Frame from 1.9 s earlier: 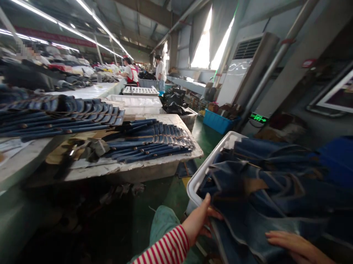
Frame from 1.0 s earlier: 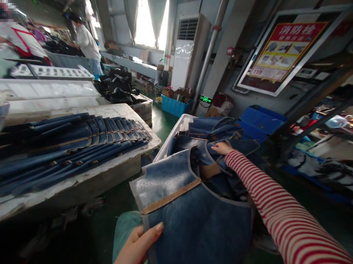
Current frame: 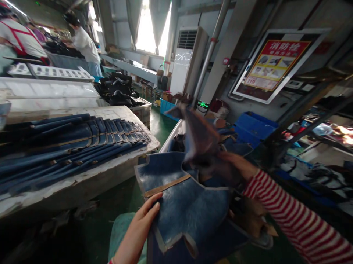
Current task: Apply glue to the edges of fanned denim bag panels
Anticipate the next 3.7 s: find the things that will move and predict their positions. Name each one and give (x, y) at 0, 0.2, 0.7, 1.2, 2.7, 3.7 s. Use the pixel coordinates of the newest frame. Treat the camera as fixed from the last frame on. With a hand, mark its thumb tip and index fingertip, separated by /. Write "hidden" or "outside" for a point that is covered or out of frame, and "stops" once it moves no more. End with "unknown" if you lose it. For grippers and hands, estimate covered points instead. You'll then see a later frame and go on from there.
stack of denim bag panels: (182, 205) (184, 217) (187, 209) (190, 206) (196, 212) (192, 214)
denim bag panel: (204, 147) (182, 194) hidden hidden hidden hidden
denim bag panel: hidden (230, 158) (227, 158) (244, 134) (200, 200) hidden
denim bag panel: hidden hidden hidden (203, 139) (208, 140) (196, 193)
left hand: (157, 204)/(159, 194) (152, 204)/(155, 196) (162, 204)/(164, 202) (163, 203)/(166, 202) (164, 217)/(163, 217) (161, 209)/(168, 213)
right hand: (217, 153)/(212, 155) (202, 192)/(198, 191) (241, 152)/(242, 152) (254, 115)/(255, 110) (222, 138)/(219, 137) (228, 201)/(223, 207)

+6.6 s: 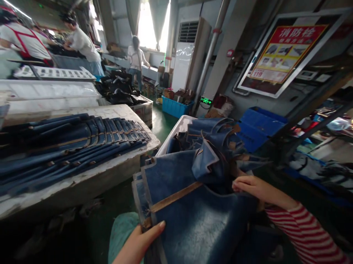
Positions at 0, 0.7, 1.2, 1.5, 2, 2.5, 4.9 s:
stack of denim bag panels: (193, 213) (192, 211) (190, 216) (183, 230) (182, 223) (184, 217) (189, 213)
small bunch of denim panels: hidden (232, 140) (264, 108) (190, 197) (178, 196) (178, 209) hidden
left hand: (165, 219)/(166, 219) (164, 221)/(167, 219) (164, 221)/(167, 219) (163, 222)/(168, 213) (155, 219)/(163, 212) (158, 219)/(164, 213) (157, 226)/(164, 222)
right hand: (234, 181)/(234, 188) (252, 122)/(253, 119) (226, 140)/(221, 129) (177, 222)/(165, 205) (177, 253)/(165, 228) (202, 213)/(209, 203) (257, 109)/(252, 96)

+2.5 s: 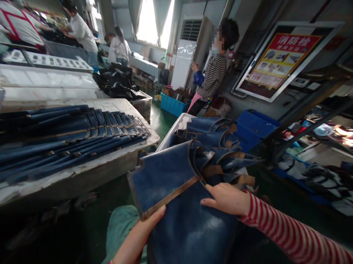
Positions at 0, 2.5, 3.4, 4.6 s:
stack of denim bag panels: (185, 205) (191, 201) (183, 211) (190, 206)
small bunch of denim panels: hidden (242, 97) (183, 196) hidden
left hand: (162, 205)/(166, 202) (162, 210)/(166, 209) (158, 211)/(168, 210) (164, 209)/(166, 208)
right hand: (201, 202)/(207, 194) (258, 108)/(253, 96) (172, 158)/(172, 145) (159, 172)/(166, 173)

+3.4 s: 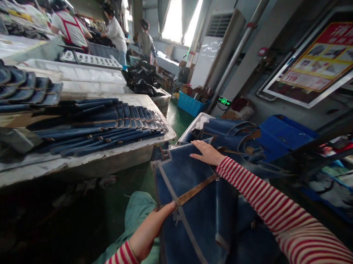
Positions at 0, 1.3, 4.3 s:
stack of denim bag panels: (199, 209) (207, 206) hidden
right hand: (190, 156)/(190, 143) (178, 167)/(183, 169) (214, 144)/(214, 141)

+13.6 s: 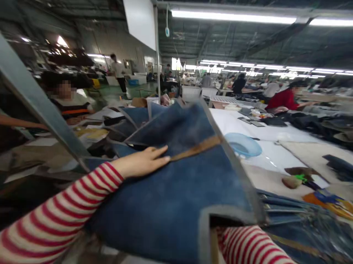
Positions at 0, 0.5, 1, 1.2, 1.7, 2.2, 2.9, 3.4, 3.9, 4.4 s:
stack of denim bag panels: hidden (164, 194) (191, 175) (191, 175) (191, 180) (178, 180) (189, 189) stops
denim bag panel: hidden (196, 205) (226, 199) (239, 207) (262, 222) (268, 224) (311, 224) (311, 224) hidden hidden
denim bag panel: hidden hidden hidden hidden (187, 178) (185, 177) (213, 227) (228, 210) (256, 224) (252, 223)

